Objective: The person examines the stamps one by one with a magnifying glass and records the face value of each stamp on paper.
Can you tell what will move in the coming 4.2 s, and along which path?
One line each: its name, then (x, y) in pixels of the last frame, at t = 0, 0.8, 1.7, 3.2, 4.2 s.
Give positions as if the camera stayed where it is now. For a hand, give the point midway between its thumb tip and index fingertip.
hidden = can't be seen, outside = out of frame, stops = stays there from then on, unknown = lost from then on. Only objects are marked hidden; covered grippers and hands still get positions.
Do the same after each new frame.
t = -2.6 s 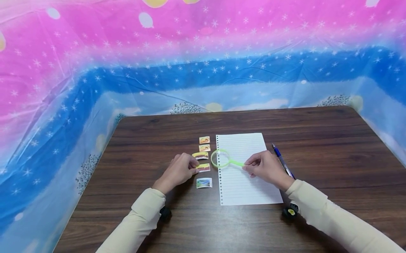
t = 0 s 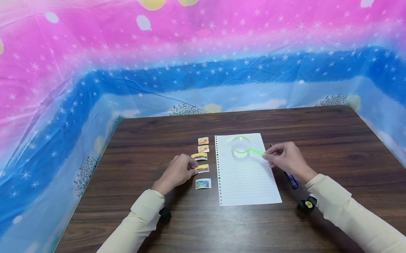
green magnifying glass: (249, 149) (276, 141) (285, 142) (281, 141) (281, 141)
left hand: (195, 168) (195, 168) (195, 168) (201, 164) (227, 178)
right hand: (257, 154) (282, 146) (289, 148) (285, 153) (275, 168)

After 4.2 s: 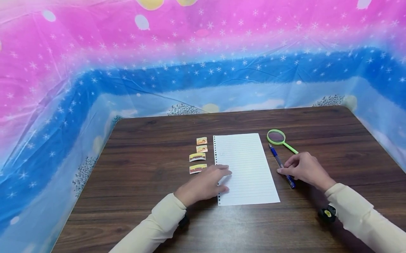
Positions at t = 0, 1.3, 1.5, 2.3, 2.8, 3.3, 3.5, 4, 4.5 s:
blue ballpoint pen: (282, 166) (283, 150) (284, 149) (287, 142) (285, 139) (279, 136) (276, 136) (268, 135) (259, 136)
right hand: (274, 168) (278, 154) (279, 150) (278, 141) (273, 137) (265, 137) (261, 137) (251, 137) (242, 140)

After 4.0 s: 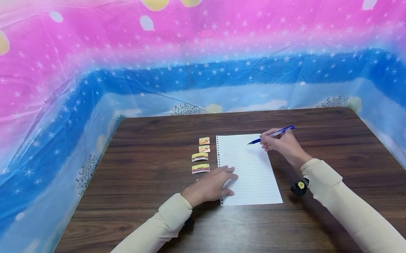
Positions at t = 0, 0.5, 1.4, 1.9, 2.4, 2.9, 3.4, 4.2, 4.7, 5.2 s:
blue ballpoint pen: (271, 136) (262, 137) (252, 141) (252, 142) (252, 143) (252, 143) (253, 142) stops
right hand: (254, 138) (244, 141) (235, 145) (234, 146) (235, 147) (236, 147) (236, 145) stops

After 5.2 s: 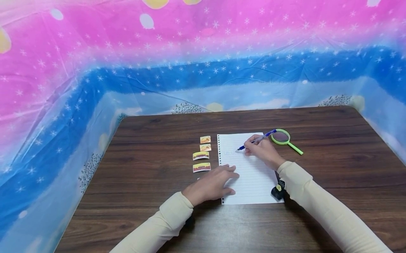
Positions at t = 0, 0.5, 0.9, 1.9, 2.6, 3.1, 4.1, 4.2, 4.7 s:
blue ballpoint pen: (256, 141) (256, 141) (256, 141) (257, 140) (257, 140) (263, 137) (283, 141) (285, 142) (292, 145)
left hand: (232, 181) (232, 181) (232, 181) (232, 182) (232, 181) (226, 174) (202, 155) (201, 154) (196, 154)
right hand: (239, 144) (239, 144) (239, 145) (240, 143) (240, 143) (245, 140) (265, 141) (267, 143) (276, 144)

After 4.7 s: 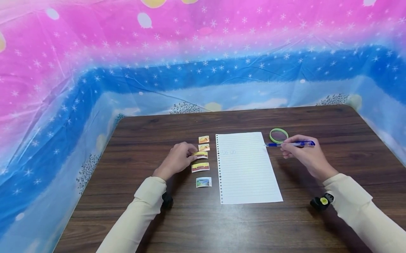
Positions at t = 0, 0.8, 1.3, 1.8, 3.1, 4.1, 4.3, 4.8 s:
blue ballpoint pen: (290, 144) (294, 147) (297, 150) (293, 154) (285, 169) (277, 170) stops
right hand: (274, 144) (283, 145) (286, 147) (287, 150) (280, 166) (286, 154) (288, 150) (289, 150)

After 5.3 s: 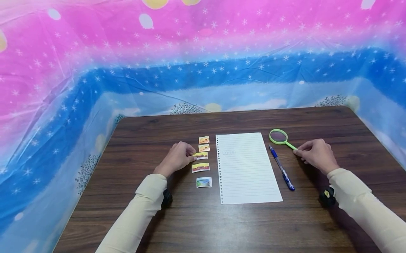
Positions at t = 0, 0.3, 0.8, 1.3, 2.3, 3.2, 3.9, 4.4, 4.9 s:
green magnifying glass: (285, 142) (285, 140) (272, 141) (252, 145) (226, 152) (215, 156) (214, 156) (216, 154) (231, 148)
right hand: (288, 150) (288, 149) (277, 149) (259, 151) (234, 158) (223, 160) (222, 161) (224, 159) (239, 154)

